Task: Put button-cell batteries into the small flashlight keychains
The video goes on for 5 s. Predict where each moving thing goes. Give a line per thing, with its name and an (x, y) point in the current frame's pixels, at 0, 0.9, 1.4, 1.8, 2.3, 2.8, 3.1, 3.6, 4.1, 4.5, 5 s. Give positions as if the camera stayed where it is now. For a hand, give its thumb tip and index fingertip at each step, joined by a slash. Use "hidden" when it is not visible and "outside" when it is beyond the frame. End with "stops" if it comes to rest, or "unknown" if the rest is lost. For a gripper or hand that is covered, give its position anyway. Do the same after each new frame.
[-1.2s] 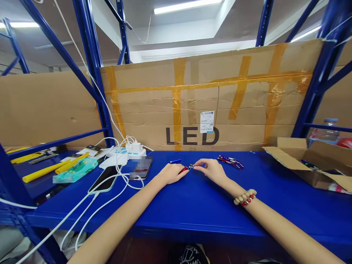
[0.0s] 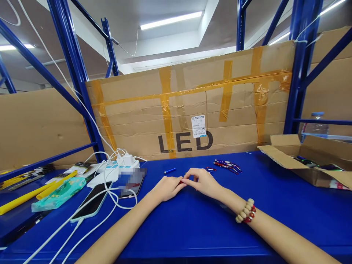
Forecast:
left hand: (185, 184)/(184, 183) (184, 182)/(177, 187) (185, 184)/(179, 189) (185, 183)/(179, 189) (183, 180)/(179, 186) (184, 181)/(178, 188) (185, 182)/(179, 188) (184, 182)/(180, 183) (183, 181)/(181, 179) stops
right hand: (183, 179)/(184, 182) (189, 184)/(185, 172) (194, 186)/(186, 179) (191, 187)/(186, 181) (191, 190)/(188, 184) (190, 191)/(188, 185) (190, 189)/(189, 188) (188, 176)/(185, 177) (185, 176)/(183, 176) stops

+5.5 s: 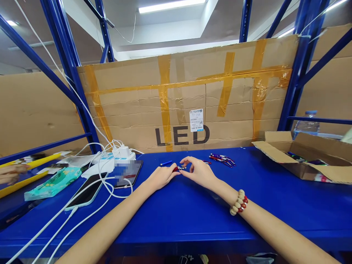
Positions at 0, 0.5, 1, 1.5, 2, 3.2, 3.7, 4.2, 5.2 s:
left hand: (178, 172)/(177, 171) (180, 172)/(177, 171) (179, 172)/(176, 172) (178, 171)/(177, 171) (179, 170)/(178, 171) (178, 167)/(178, 167) (183, 174)/(184, 173) (180, 171)/(180, 171) (179, 168)/(180, 172)
right hand: (182, 171)/(181, 164) (185, 176)/(182, 166) (186, 175)/(184, 170) (186, 176)/(186, 175) (183, 165)/(181, 164) (184, 170)/(179, 168) (182, 172)/(181, 175) (185, 161)/(184, 161) (178, 171)/(182, 171)

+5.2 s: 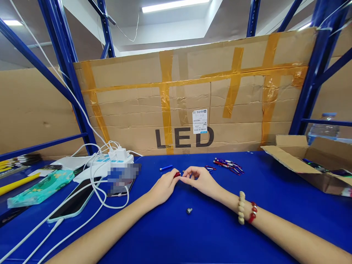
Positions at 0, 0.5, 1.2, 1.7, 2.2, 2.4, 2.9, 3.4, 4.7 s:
red mini flashlight body: (177, 175) (174, 175) (177, 180) (177, 179) (178, 177) (180, 181) stops
silver flashlight end cap: (189, 210) (186, 206) (184, 171) (184, 174) (183, 175) (185, 179) (186, 180) (185, 177) (199, 202)
left hand: (180, 175)/(181, 179) (179, 174)/(178, 176) (183, 182)/(182, 180) (183, 180)/(180, 182) (181, 178)/(182, 181) (183, 184)/(183, 186) (183, 184)/(182, 186) (183, 182)/(180, 183) (183, 182)/(181, 183)
right hand: (179, 179)/(183, 179) (185, 214)/(182, 206) (185, 172)/(182, 167) (183, 176)/(184, 172) (183, 176)/(182, 176) (184, 181)/(185, 183) (183, 182)/(187, 187) (183, 177)/(187, 184) (199, 172)/(200, 170)

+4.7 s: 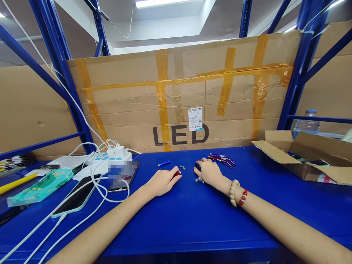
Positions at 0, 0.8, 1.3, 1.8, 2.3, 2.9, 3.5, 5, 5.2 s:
red mini flashlight body: (177, 174) (175, 170) (174, 174) (175, 171) (176, 172) (176, 172) (169, 167) (173, 170) (173, 171)
button-cell battery: (203, 181) (203, 181) (197, 183) (189, 175) (181, 167) (180, 169) (176, 177) hidden hidden
left hand: (181, 175)/(179, 177) (178, 171)/(176, 173) (179, 181)/(178, 175) (179, 172)/(178, 172) (178, 174)/(177, 176) (177, 175)/(177, 176) (172, 169)/(172, 168) (178, 171)/(177, 170) (178, 171)/(177, 170)
right hand: (195, 167)/(196, 165) (194, 166)/(196, 166) (196, 187)/(194, 180) (188, 181)/(188, 177) (181, 167)/(178, 169) (179, 169)/(180, 171) (179, 181)/(175, 172) (185, 201)/(186, 190) (191, 205)/(189, 192)

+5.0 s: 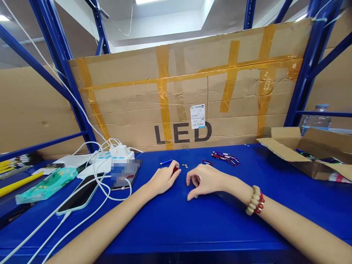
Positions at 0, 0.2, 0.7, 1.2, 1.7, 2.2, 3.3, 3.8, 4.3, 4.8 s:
red mini flashlight body: (175, 169) (175, 169) (177, 171) (178, 173) (178, 170) (179, 169) (183, 176) (182, 172) (179, 169) (176, 166)
silver flashlight end cap: (196, 197) (193, 189) (188, 175) (187, 170) (184, 167) (185, 165) (186, 174) (187, 169) (185, 164) (179, 162)
left hand: (180, 169)/(180, 169) (180, 169)/(180, 168) (181, 172)/(181, 173) (182, 173)/(182, 175) (183, 174)/(183, 170) (182, 172)/(184, 169) (183, 178)/(184, 181) (184, 174)/(185, 174) (182, 170)/(182, 172) (178, 166)/(176, 169)
right hand: (188, 200)/(189, 188) (194, 204)/(192, 191) (190, 176)/(188, 178) (189, 172)/(187, 171) (184, 169)/(184, 167) (185, 163)/(184, 164) (186, 175)/(188, 176) (184, 170)/(188, 178) (185, 162)/(186, 171) (206, 162)/(205, 160)

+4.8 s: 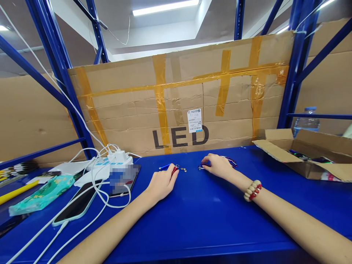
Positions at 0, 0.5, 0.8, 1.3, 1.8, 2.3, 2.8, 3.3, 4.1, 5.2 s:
red mini flashlight body: (174, 170) (174, 171) (173, 171) (172, 171) (171, 173) (179, 168) (179, 170) (181, 165) (190, 157) hidden
metal keychain clasp: (201, 168) (194, 172) stops
left hand: (176, 171)/(175, 174) (177, 171)/(175, 174) (178, 170)/(176, 177) (181, 170)/(176, 175) (180, 172)/(175, 177) (179, 169)/(176, 179) (181, 173)/(176, 185) (178, 171)/(178, 179) (175, 173)/(171, 168) (168, 174)/(169, 169)
right hand: (204, 165)/(203, 164) (196, 169)/(199, 172) (193, 162)/(195, 164) (183, 174)/(179, 169) (181, 181)/(181, 180) (184, 170)/(183, 174) (183, 171)/(177, 169) (185, 170)/(177, 160) (196, 158)/(195, 157) (195, 165)/(194, 161)

